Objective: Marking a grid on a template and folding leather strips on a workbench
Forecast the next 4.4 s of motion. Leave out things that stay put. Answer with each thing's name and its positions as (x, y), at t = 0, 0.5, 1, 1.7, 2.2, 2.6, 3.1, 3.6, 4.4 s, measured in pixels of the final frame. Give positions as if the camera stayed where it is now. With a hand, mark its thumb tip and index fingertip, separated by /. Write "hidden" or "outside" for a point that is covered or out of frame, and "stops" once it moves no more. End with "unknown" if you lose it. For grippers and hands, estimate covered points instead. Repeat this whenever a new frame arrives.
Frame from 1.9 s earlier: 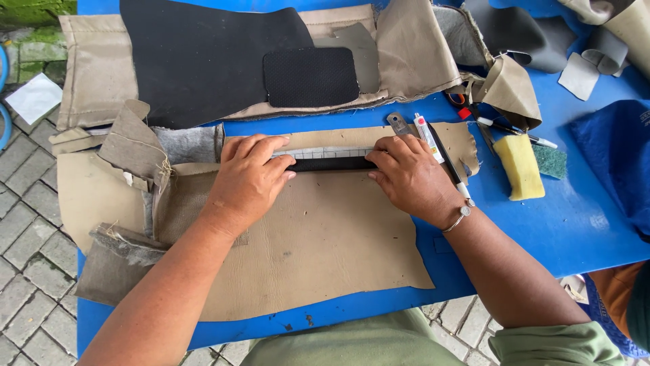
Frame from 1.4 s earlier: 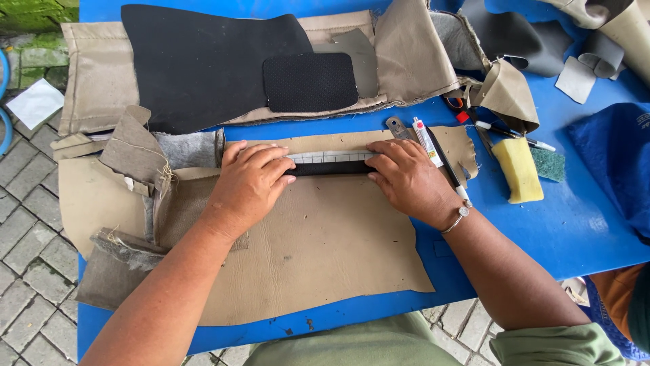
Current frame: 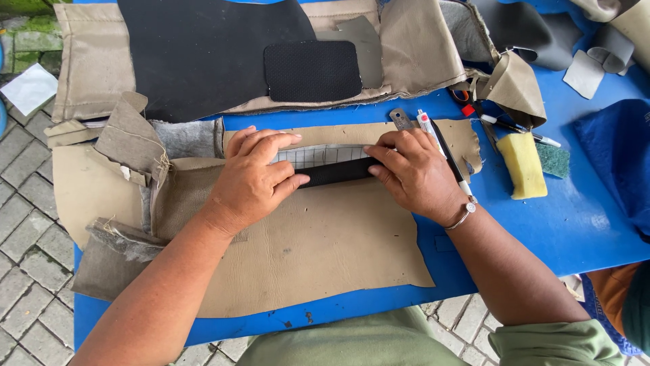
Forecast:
black leather piece with white grid backing: (333, 165) (339, 151) (337, 146) stops
left hand: (308, 177)/(288, 174) (302, 172)/(306, 167) (308, 189)/(302, 180) (299, 183)/(304, 179) (305, 191)/(301, 181) (300, 190)/(296, 184) (306, 183)/(297, 183) (305, 183)/(299, 179) (302, 170)/(300, 165)
right hand: (369, 167)/(367, 148) (367, 182)/(362, 169) (366, 182)/(364, 177) (373, 180)/(348, 178) (357, 193)/(353, 183) (359, 184)/(357, 180) (348, 196)/(349, 182) (359, 181)/(356, 177) (365, 166)/(359, 163)

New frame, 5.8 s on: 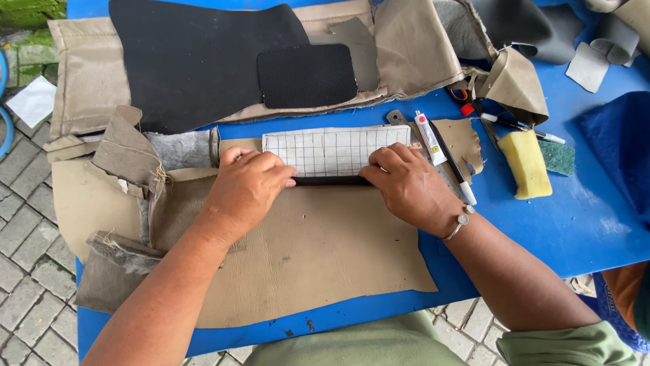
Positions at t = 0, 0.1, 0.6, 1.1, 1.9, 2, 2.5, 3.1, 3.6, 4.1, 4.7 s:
black leather piece with white grid backing: (335, 156) (334, 156) (335, 154) (334, 161) (332, 162) (332, 165) (332, 164) (332, 167) (331, 164) (331, 173) (338, 193)
right hand: (371, 172)/(368, 175) (369, 170)/(368, 172) (363, 182)/(366, 172) (366, 176)/(370, 173) (362, 177)/(370, 169) (364, 178)/(371, 171) (366, 169)/(368, 162) (367, 173)/(369, 164) (369, 164)/(368, 155) (368, 170)/(370, 169) (370, 174)/(366, 175)

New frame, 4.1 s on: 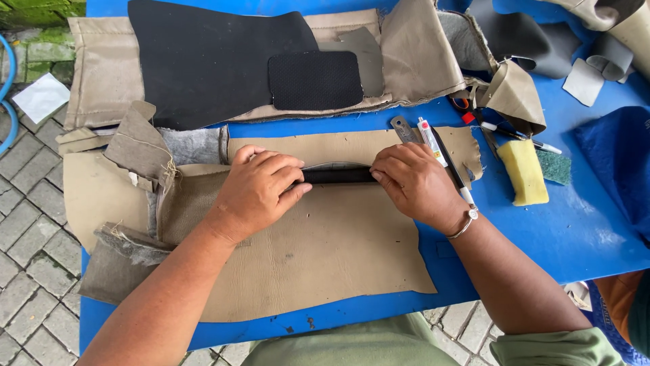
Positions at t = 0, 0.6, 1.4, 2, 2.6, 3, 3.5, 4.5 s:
black leather piece with white grid backing: (337, 174) (343, 193) (345, 206) (339, 194) (335, 188) (339, 172) (344, 156) (343, 149)
left hand: (305, 187)/(297, 180) (309, 180)/(304, 175) (305, 188)/(303, 176) (296, 174)/(292, 172) (295, 174)/(298, 152) (285, 186)/(291, 190) (302, 227)/(301, 213) (316, 221)/(320, 215)
right hand: (373, 172)/(375, 171) (375, 175)/(372, 175) (376, 179)/(372, 167) (376, 169)/(379, 168) (366, 182)/(365, 164) (376, 178)/(371, 185) (364, 233)/(366, 212) (373, 213)/(373, 211)

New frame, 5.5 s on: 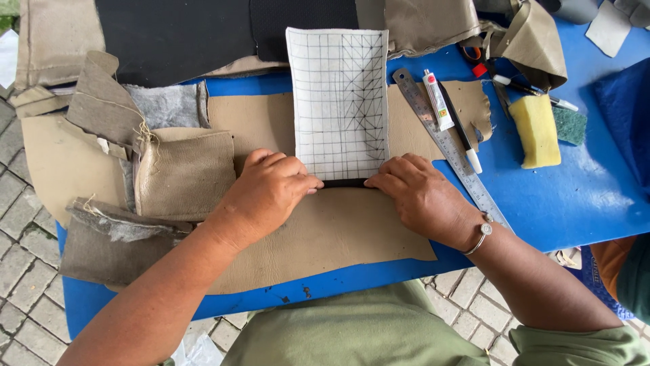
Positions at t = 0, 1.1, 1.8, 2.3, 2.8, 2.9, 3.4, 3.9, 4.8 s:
left hand: (313, 190)/(310, 189) (313, 180)/(309, 174) (317, 174)/(305, 172) (311, 171)/(305, 169) (312, 178)/(308, 170) (310, 173)/(307, 166) (311, 169)/(305, 167) (310, 164)/(305, 163) (310, 165)/(308, 153)
right hand: (377, 184)/(371, 182) (372, 172)/(371, 170) (364, 174)/(375, 172) (365, 168)/(370, 161) (365, 172)/(371, 163) (364, 174)/(373, 159) (372, 156)/(372, 153) (363, 168)/(371, 157) (369, 159)/(374, 158)

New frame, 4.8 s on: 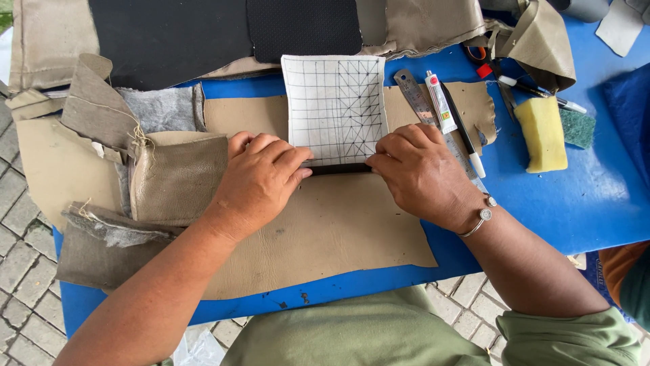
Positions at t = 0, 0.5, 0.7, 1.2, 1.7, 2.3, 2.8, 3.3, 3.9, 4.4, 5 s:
black leather piece with white grid backing: (336, 114) (336, 114) (335, 118) (335, 123) (335, 121) (340, 126) (339, 125) (334, 131) (336, 127) (335, 128) (335, 139)
left hand: (308, 169)/(306, 158) (307, 173)/(302, 164) (308, 176)/(304, 169) (307, 172)/(306, 158) (314, 180)/(310, 166) (312, 174)/(309, 167) (309, 166)/(308, 165) (314, 179)/(310, 172) (310, 167)/(311, 162) (311, 167)/(309, 157) (313, 176)/(308, 170)
right hand: (369, 164)/(374, 163) (367, 163)/(374, 162) (366, 165)/(375, 165) (369, 165)/(373, 166) (368, 163)/(370, 159) (364, 169)/(368, 165) (367, 159)/(368, 153) (366, 165)/(371, 163) (372, 155)/(371, 155) (361, 165)/(365, 152) (363, 167)/(366, 162)

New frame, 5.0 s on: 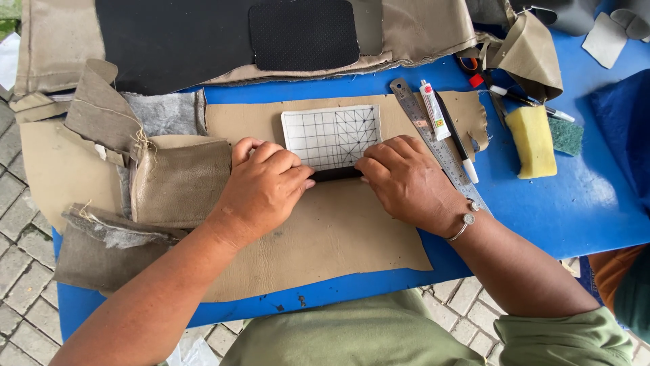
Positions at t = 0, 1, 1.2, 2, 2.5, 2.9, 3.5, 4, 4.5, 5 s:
black leather piece with white grid backing: (332, 143) (333, 140) (332, 138) (336, 144) (335, 143) (335, 142) (334, 138) (333, 137) (338, 138) (346, 181)
left hand: (310, 180)/(305, 173) (307, 176)/(304, 165) (305, 170)/(302, 162) (315, 179)/(321, 173) (310, 173)/(317, 162) (309, 170)/(316, 157) (310, 177)/(311, 149) (317, 180)/(310, 142) (311, 143)/(305, 139) (313, 151)/(305, 140)
right hand: (359, 171)/(362, 166) (362, 161)/(365, 161) (362, 165)/(364, 152) (368, 160)/(367, 159) (361, 167)/(361, 153) (368, 155)/(361, 152) (361, 164)/(359, 139) (352, 173)/(347, 136) (360, 123)/(349, 110) (362, 142)/(358, 141)

